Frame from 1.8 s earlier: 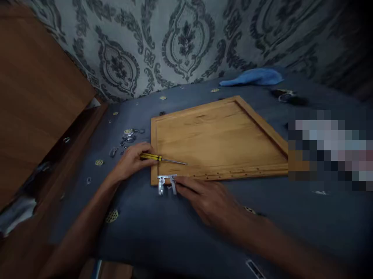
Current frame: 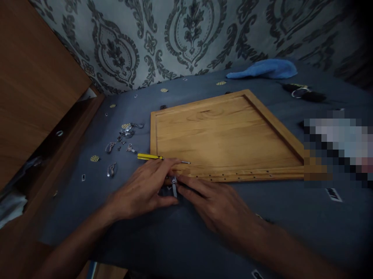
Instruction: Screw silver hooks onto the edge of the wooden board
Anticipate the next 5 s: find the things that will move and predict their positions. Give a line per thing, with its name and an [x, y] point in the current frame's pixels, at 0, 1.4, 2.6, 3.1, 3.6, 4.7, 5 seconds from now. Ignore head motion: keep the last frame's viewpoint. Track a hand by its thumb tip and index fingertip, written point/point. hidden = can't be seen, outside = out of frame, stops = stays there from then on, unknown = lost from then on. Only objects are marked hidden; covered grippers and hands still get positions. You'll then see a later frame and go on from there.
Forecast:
yellow-handled screwdriver: [160, 158] [141, 151] [156, 167] [158, 169] stops
left hand: [176, 200]/[183, 164] [142, 146]/[138, 144] [163, 169]/[156, 163] [164, 172]/[162, 161] [160, 171]/[164, 151] [163, 171]/[171, 145] [160, 169]/[167, 141]
right hand: [192, 192]/[171, 186] [195, 194]/[174, 193] stops

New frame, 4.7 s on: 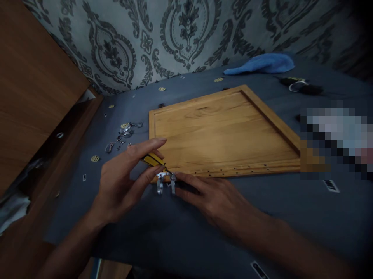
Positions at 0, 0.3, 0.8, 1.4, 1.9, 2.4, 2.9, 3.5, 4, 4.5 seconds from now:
yellow-handled screwdriver: [159, 164] [156, 163] [151, 159] [155, 160] [157, 163] [159, 166] [145, 158] [151, 162] [152, 150] [154, 153]
left hand: [160, 167]/[166, 140] [157, 165]/[162, 136] [154, 158]/[150, 134] [156, 163]/[158, 138] [160, 165]/[162, 140] [159, 172]/[172, 149] [152, 156]/[149, 130] [154, 162]/[155, 140] [154, 150]/[143, 148] [154, 155]/[150, 153]

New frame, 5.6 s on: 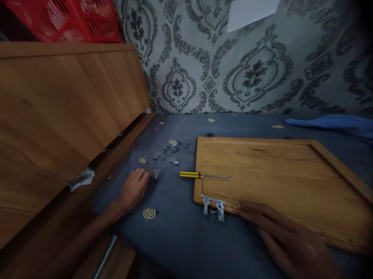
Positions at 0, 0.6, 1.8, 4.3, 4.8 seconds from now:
silver T-shaped hook: [157, 174] [160, 172] [167, 189] [178, 194] [171, 201]
left hand: [149, 177]/[153, 177] [161, 173]/[160, 173] [168, 184]/[169, 187] unknown
right hand: [257, 223]/[235, 212] [257, 224]/[235, 207] [168, 197]/[165, 204] [170, 194]/[170, 214] [160, 202]/[165, 220]

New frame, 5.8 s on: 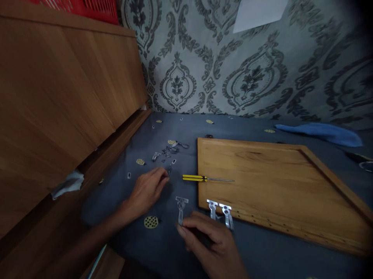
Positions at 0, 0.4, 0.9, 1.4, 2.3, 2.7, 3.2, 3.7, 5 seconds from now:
silver T-shaped hook: [181, 209] [183, 210] [186, 209] [190, 202] [195, 199] [196, 202] [267, 238] [257, 225] [249, 220]
silver T-shaped hook: [169, 170] [173, 174] [172, 174] [175, 186] [173, 179] [169, 174] stops
left hand: [169, 179]/[166, 184] [166, 174]/[166, 176] [171, 181]/[166, 185] [182, 196]/[169, 194] [180, 187]/[166, 180] [174, 179]/[166, 175] [199, 189]/[198, 186] [237, 237]/[246, 212] [246, 239]/[241, 220]
right hand: [176, 223]/[173, 237] [179, 226]/[175, 236] [182, 222]/[177, 232] [186, 216]/[182, 228] [193, 214]/[189, 227] [193, 215]/[192, 230] [267, 253]/[266, 271] [258, 237]/[260, 253] [250, 232]/[249, 245]

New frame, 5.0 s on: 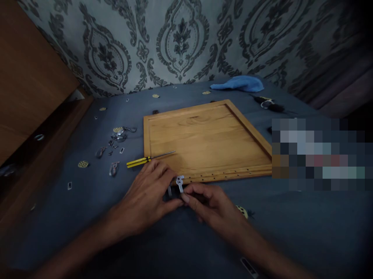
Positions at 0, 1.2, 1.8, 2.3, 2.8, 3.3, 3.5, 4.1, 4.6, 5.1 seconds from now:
left hand: [183, 199]/[178, 185] [181, 197]/[179, 186] [179, 195]/[183, 181] [180, 196]/[182, 183] [174, 202]/[171, 179] [180, 203]/[175, 182] [183, 203]/[178, 183] [184, 199]/[179, 183] [182, 198]/[178, 183] [181, 195]/[180, 182]
right hand: [178, 195]/[182, 205] [206, 200]/[183, 188] [207, 201]/[180, 191] [207, 203]/[178, 191] [208, 204]/[177, 190] [206, 202]/[178, 191] [206, 201]/[178, 192] [202, 201]/[178, 191] [209, 197]/[186, 178] [205, 198]/[179, 187]

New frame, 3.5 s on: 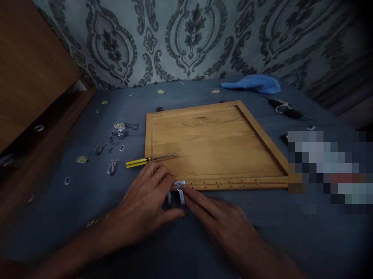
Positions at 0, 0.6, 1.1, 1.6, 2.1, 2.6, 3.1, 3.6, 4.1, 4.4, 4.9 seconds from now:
left hand: [182, 210]/[178, 188] [184, 206]/[179, 189] [182, 205]/[179, 189] [181, 202]/[181, 188] [182, 203]/[182, 188] stops
right hand: [207, 210]/[177, 197] [203, 210]/[177, 197] [211, 207]/[188, 187] [206, 207]/[180, 192] [204, 207]/[178, 194] [206, 209]/[178, 196] [203, 212]/[180, 196] [202, 210]/[178, 196] [206, 206]/[182, 195] [205, 207]/[178, 195] [208, 206]/[178, 196]

